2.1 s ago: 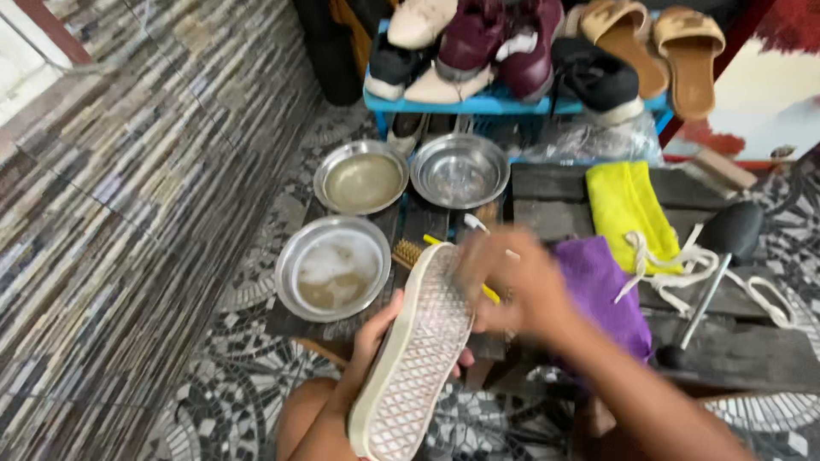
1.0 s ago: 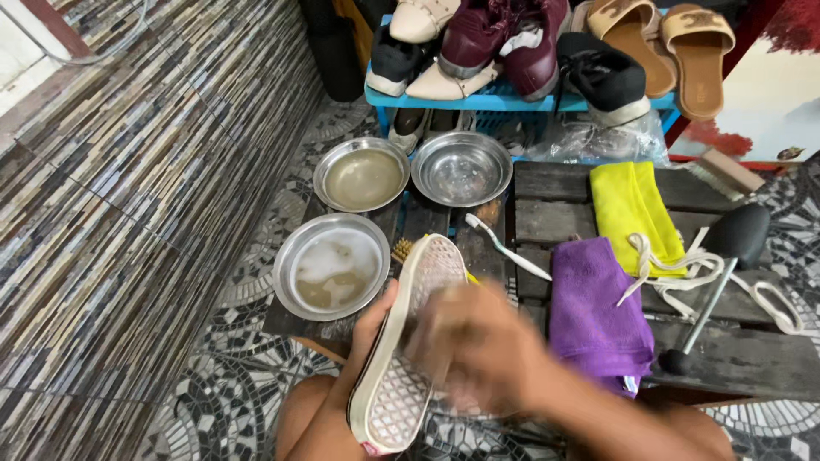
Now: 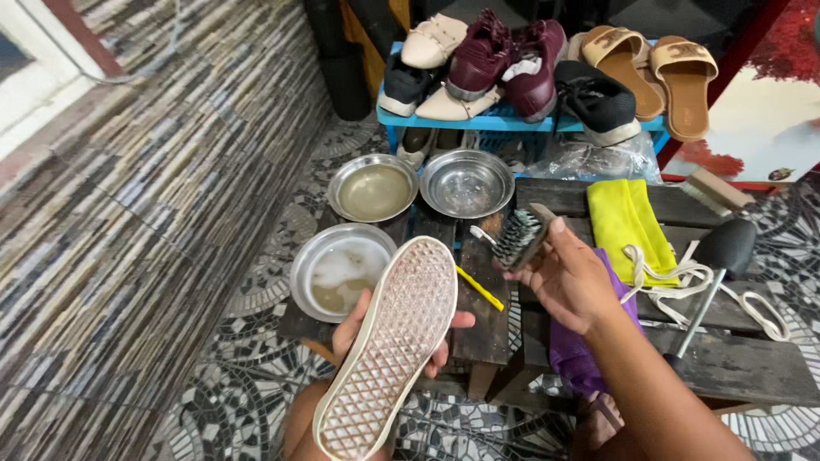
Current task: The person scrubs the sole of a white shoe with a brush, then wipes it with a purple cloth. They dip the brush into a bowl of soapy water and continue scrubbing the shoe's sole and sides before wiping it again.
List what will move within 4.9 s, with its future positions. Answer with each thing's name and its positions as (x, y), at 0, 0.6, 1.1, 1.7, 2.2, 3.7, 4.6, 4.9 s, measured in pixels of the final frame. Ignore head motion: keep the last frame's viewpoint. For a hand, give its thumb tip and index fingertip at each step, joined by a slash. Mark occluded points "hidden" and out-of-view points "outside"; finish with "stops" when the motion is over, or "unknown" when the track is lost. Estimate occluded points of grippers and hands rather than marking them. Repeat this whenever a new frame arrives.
white sneaker with brown waffle sole: (391, 346) (295, 307) (279, 317) (287, 306) (288, 304) (291, 303) (302, 300) (320, 294)
wooden block brush with dark bristles: (523, 237) (415, 259) (340, 270) (346, 259) (343, 244) (367, 211) (377, 251) (485, 234)
left hand: (363, 291)/(449, 294) (249, 274)/(323, 252) (224, 288)/(284, 261) (236, 276)/(296, 254) (238, 270)/(298, 252) (244, 268)/(301, 251) (257, 262)/(314, 245) (277, 258)/(333, 243)
right hand: (552, 224)/(523, 217) (432, 262)/(427, 243) (363, 265)/(363, 261) (376, 259)/(379, 248) (366, 248)/(372, 229) (379, 221)/(381, 214) (386, 261)/(403, 250) (480, 250)/(498, 230)

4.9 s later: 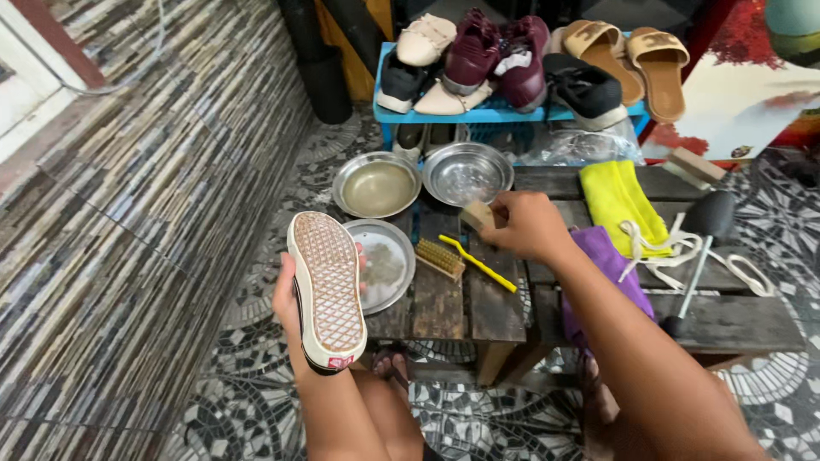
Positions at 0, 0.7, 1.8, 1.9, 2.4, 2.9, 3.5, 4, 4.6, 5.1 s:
white sneaker with brown waffle sole: (327, 291) (432, 280) (490, 305) (494, 305) (505, 322) (490, 318) (494, 307) (505, 322) (487, 306) (509, 340)
wooden block brush with dark bristles: (480, 219) (506, 232) stops
purple cloth: (605, 282) (583, 296) (627, 278) (619, 270) (595, 254) (570, 243) (629, 225) (579, 221) (581, 303) (586, 244)
white shoelace: (659, 251) (667, 245) (674, 255) stops
left hand: (283, 258)/(335, 241) (374, 238)/(449, 228) (427, 265)/(518, 229) (431, 264)/(521, 233) (461, 261)/(528, 258) (450, 261)/(492, 251) (456, 249)/(509, 237) (465, 258)/(525, 256) (454, 255)/(478, 244) (487, 273)/(546, 294)
right hand: (475, 237)/(490, 217) (560, 251)/(586, 227) (612, 259)/(630, 232) (603, 266)/(617, 238) (566, 226)/(579, 199) (554, 246)/(541, 223) (627, 205)/(660, 196) (564, 214)/(545, 203) (572, 263)/(554, 245) (588, 223)/(581, 203)

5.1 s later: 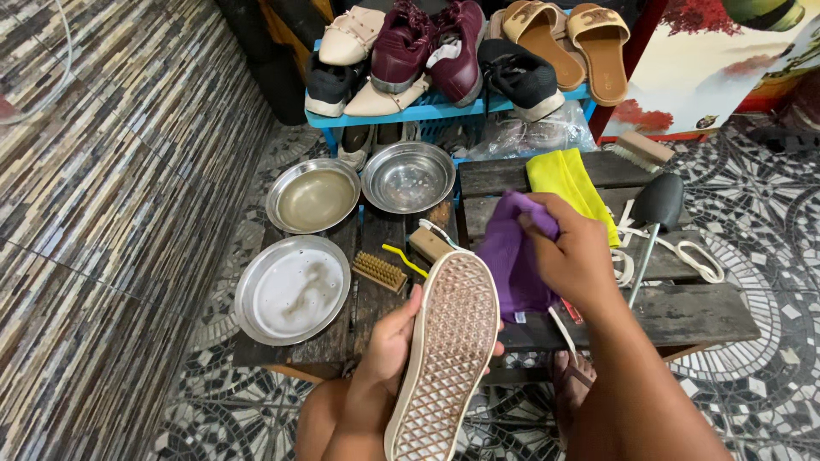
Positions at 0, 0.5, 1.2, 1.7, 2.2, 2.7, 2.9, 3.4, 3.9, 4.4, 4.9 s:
white sneaker with brown waffle sole: (447, 359) (448, 382) (458, 381) (439, 355) (396, 311) (341, 294) (353, 295) (376, 288) (344, 296) (373, 315) (410, 352)
purple cloth: (516, 254) (491, 268) (486, 278) (507, 302) (481, 338) (481, 374) (502, 374) (435, 378) (473, 379) (509, 330) (505, 318)
left hand: (421, 288)/(486, 305) (435, 313)/(456, 309) (425, 289)/(486, 301) (401, 275)/(471, 283) (331, 265)/(372, 239) (261, 317)/(287, 257) (271, 306)/(295, 255) (338, 320)/(355, 275) (268, 332)/(288, 267) (294, 287)/(349, 251) (347, 284)/(435, 269)
right hand: (524, 226)/(516, 205) (473, 289)/(431, 284) (474, 278)/(447, 280) (505, 266)/(462, 252) (465, 305)/(428, 293) (475, 329)/(442, 316) (487, 329)/(455, 312) (420, 334)/(396, 313) (455, 338)/(432, 317) (486, 294)/(485, 268) (506, 291)/(509, 275)

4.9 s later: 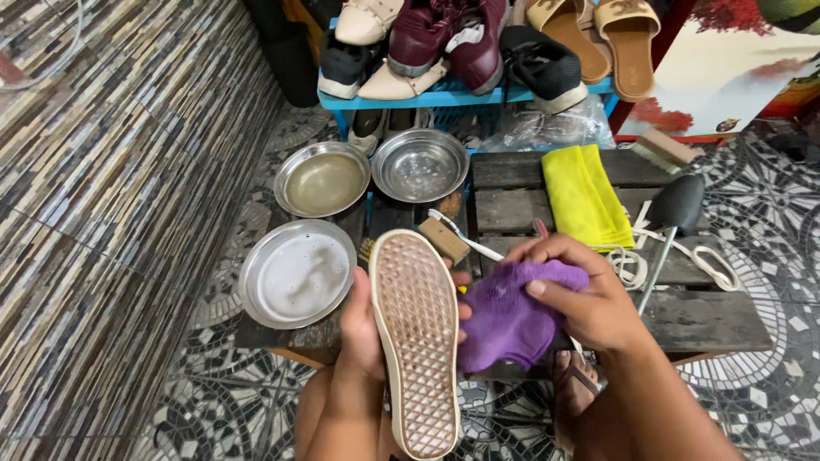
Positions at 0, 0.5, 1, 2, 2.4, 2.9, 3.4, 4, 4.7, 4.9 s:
white sneaker with brown waffle sole: (416, 343) (426, 348) (400, 335) (439, 361) (406, 350) (446, 355) (429, 328) (420, 270) (466, 302) (453, 293)
purple cloth: (515, 315) (520, 328) (517, 310) (542, 340) (505, 335) (519, 375) (503, 411) (462, 349) (522, 340) (511, 333)
left hand: (355, 271)/(446, 261) (379, 281)/(457, 273) (336, 284)/(417, 257) (383, 293)/(485, 302) (342, 314)/(447, 292) (400, 269)/(471, 279) (368, 239)/(466, 245) (369, 191)/(431, 178) (418, 208)/(488, 190) (399, 201)/(471, 186)
right hand: (519, 287)/(523, 271) (558, 289)/(553, 276) (568, 284)/(561, 265) (600, 323)/(589, 317) (569, 332)/(530, 332) (539, 344)/(513, 332) (537, 218)/(546, 210) (475, 297)/(484, 295) (465, 299)/(473, 289) (462, 298)/(472, 288)

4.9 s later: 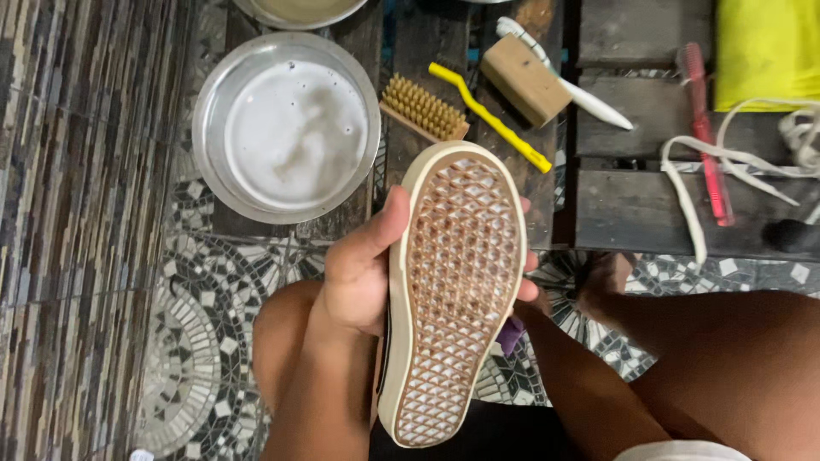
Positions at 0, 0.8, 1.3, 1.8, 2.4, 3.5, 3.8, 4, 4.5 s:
white sneaker with brown waffle sole: (452, 295) (405, 337) (407, 374) (415, 366) (421, 368) (461, 337) (452, 336) (455, 337) (463, 340)
purple cloth: (510, 334) (491, 380) (530, 380) (515, 410) (521, 376) (551, 227) (559, 240) (569, 244) (557, 242)
left hand: (398, 204)/(469, 189) (376, 254)/(454, 271) (362, 310)/(464, 329) (367, 284)/(459, 308) (367, 297)/(459, 294) (422, 277)/(484, 269) (405, 274)/(466, 264) (408, 272)/(471, 254) (434, 280)/(482, 272)
right hand: (461, 300)/(471, 290) (523, 311)/(508, 337) (536, 337)/(515, 335) (542, 399)/(537, 402) (523, 325)/(529, 309) (486, 274)/(468, 251) (493, 279)/(473, 257) (495, 275)/(483, 258) (486, 267)/(475, 257)

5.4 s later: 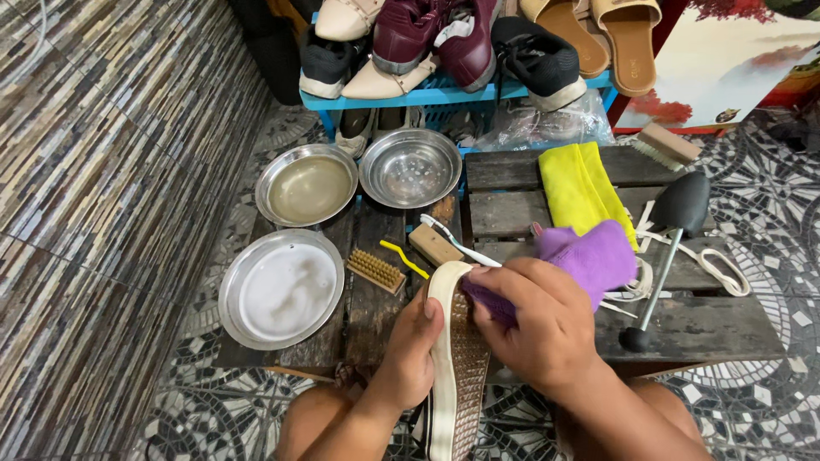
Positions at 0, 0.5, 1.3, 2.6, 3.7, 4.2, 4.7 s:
purple cloth: (570, 266) (516, 284) (547, 275) (573, 274) (513, 302) (579, 277) (524, 295)
left hand: (434, 300)/(481, 275) (436, 301)/(473, 267) (418, 295)/(479, 296) (425, 296)/(482, 301) (436, 299)/(489, 302) (438, 301)/(478, 322) (429, 296)/(492, 293)
right hand: (474, 297)/(477, 273) (478, 288)/(497, 267) (499, 289)/(521, 265) (504, 294)/(512, 263) (482, 304)/(517, 278) (478, 309)/(468, 313) (496, 304)/(531, 269)

